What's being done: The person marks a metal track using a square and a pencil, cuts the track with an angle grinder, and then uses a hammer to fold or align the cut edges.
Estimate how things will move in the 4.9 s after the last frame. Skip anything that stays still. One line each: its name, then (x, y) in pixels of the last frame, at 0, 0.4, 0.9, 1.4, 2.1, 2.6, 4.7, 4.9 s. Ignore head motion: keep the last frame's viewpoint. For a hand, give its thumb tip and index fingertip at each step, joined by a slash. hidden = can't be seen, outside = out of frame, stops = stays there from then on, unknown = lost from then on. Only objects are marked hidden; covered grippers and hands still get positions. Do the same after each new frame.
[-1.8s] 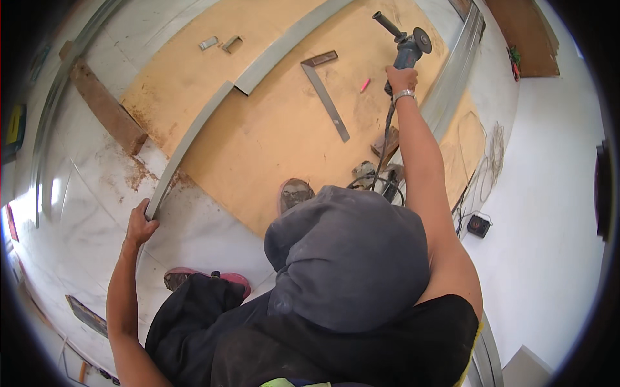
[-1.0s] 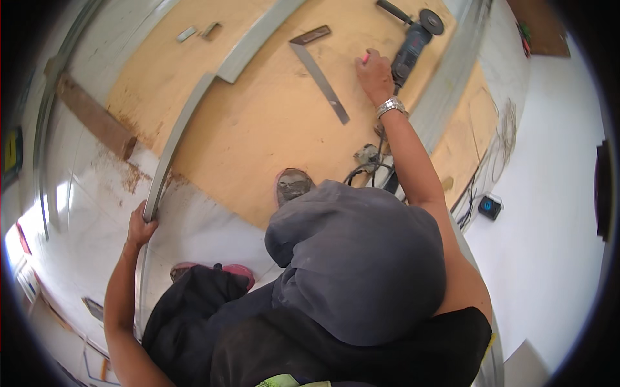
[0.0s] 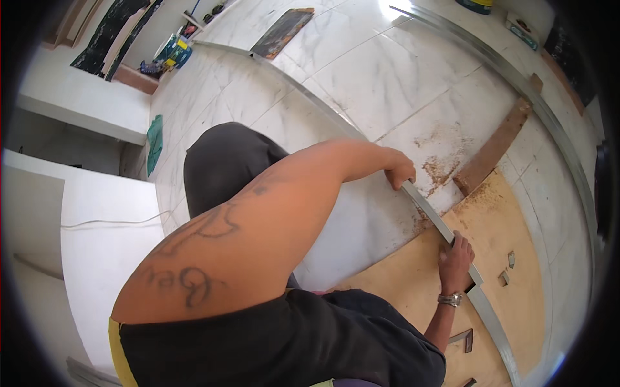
long notched metal track: (334, 118) (334, 122) (433, 237) (461, 226) (380, 123) (388, 136) (382, 173) (352, 163)
left hand: (397, 183)/(402, 183) (394, 199)/(395, 200) (414, 228)/(433, 225) (447, 218)/(455, 209) (369, 96)/(372, 90) (264, 70)/(260, 82) unknown
right hand: (447, 246)/(455, 231) (448, 268)/(457, 263) (469, 304)/(472, 301) (515, 316)/(520, 308) (494, 276)/(502, 267) (467, 232)/(475, 213) (454, 243)/(457, 234) (459, 259)/(463, 254)

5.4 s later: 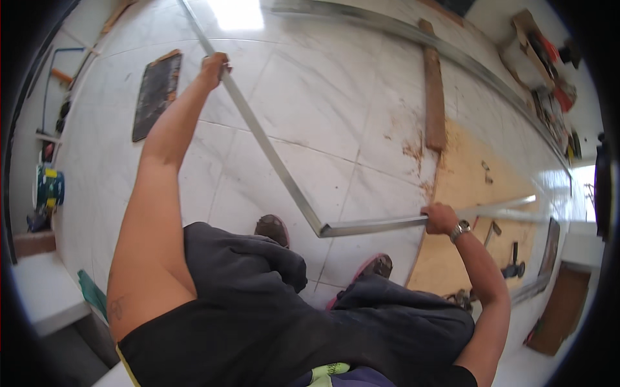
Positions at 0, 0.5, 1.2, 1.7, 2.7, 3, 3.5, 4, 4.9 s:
long notched metal track: (323, 230) (259, 180) (253, 172) (210, 157) (212, 123) (227, 128) (196, 130) stops
claw hammer with black handle: hidden hidden hidden hidden (447, 323) (447, 323) hidden hidden (233, 121)
dark worn plywood scrap: (156, 95) (156, 95) (156, 95) (156, 95) (156, 95) (156, 95) (156, 95) (156, 95) (134, 121)
left hand: (225, 54)/(224, 57) (230, 76)/(228, 78) (219, 96)/(209, 91) (197, 111)/(194, 110) (275, 116)/(274, 118) (320, 124)/(323, 119) (287, 212)/(290, 211) (184, 139)/(187, 131) (145, 162)/(136, 145)
right hand: (430, 220)/(426, 216) (392, 190)/(390, 188) (422, 186)/(417, 177) (423, 162)/(423, 158) (485, 276)/(484, 277) (452, 318)/(449, 321) (473, 318)/(468, 322) (495, 351)/(489, 357) (271, 135)/(267, 119)

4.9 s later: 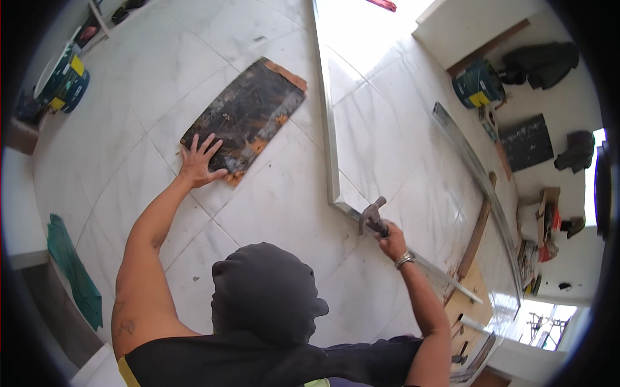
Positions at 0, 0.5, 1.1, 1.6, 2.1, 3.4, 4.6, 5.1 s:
long notched metal track: (335, 201) (335, 201) (335, 201) (335, 201) (208, 164) (160, 129) stops
claw hammer with black handle: (377, 223) (385, 232) (378, 236) (331, 197) (396, 257) (337, 164) (174, 65) (161, 72)
dark worn plywood scrap: (245, 118) (233, 114) (160, 237) (153, 239) (146, 240) stops
left hand: (226, 169)/(220, 139) (294, 100)/(294, 79) (187, 179)/(182, 159) (314, 235)/(331, 219) (295, 235)/(295, 227) (190, 167)/(180, 156) (197, 180)/(188, 169) (204, 189)/(197, 176)
right hand: (378, 234)/(380, 219) (384, 240)/(388, 228) (375, 239)/(376, 232) (323, 197)/(325, 194) (395, 259)/(400, 255) (337, 168)/(343, 166) (179, 66)/(180, 61) (156, 82)/(151, 83)

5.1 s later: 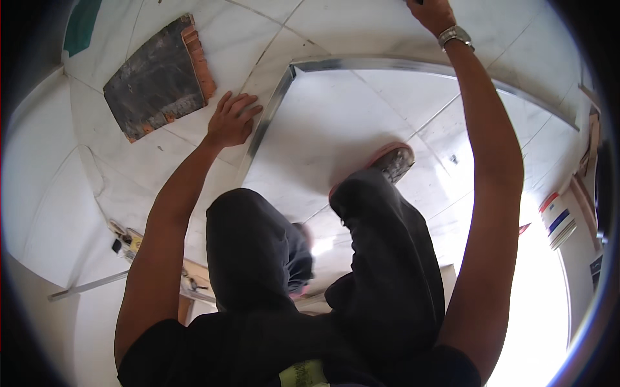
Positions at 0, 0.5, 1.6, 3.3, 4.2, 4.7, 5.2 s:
long notched metal track: (294, 68) (300, 63) (304, 27) (322, 51) (332, 53) (350, 47) (351, 45)
claw hammer with black handle: (423, 28) outside outside outside (360, 20) outside outside
left hand: (248, 118)/(259, 105) (243, 115)/(246, 100) (250, 156)/(240, 154) (246, 179)/(239, 173) (243, 171)/(239, 165) stops
right hand: outside (499, 88)/(495, 66) (460, 143)/(468, 139) (450, 48)/(456, 33) (360, 34)/(378, 42) outside outside

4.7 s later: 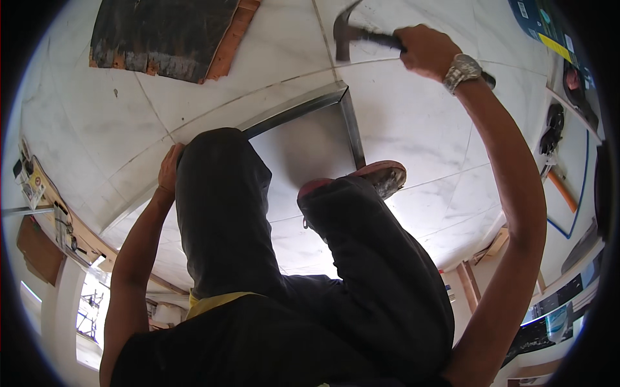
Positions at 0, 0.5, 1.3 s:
claw hammer with black handle: (389, 41) (375, 33) (378, 51)
right hand: (412, 47)/(411, 42) (396, 38)/(390, 33) (398, 51)/(392, 44)

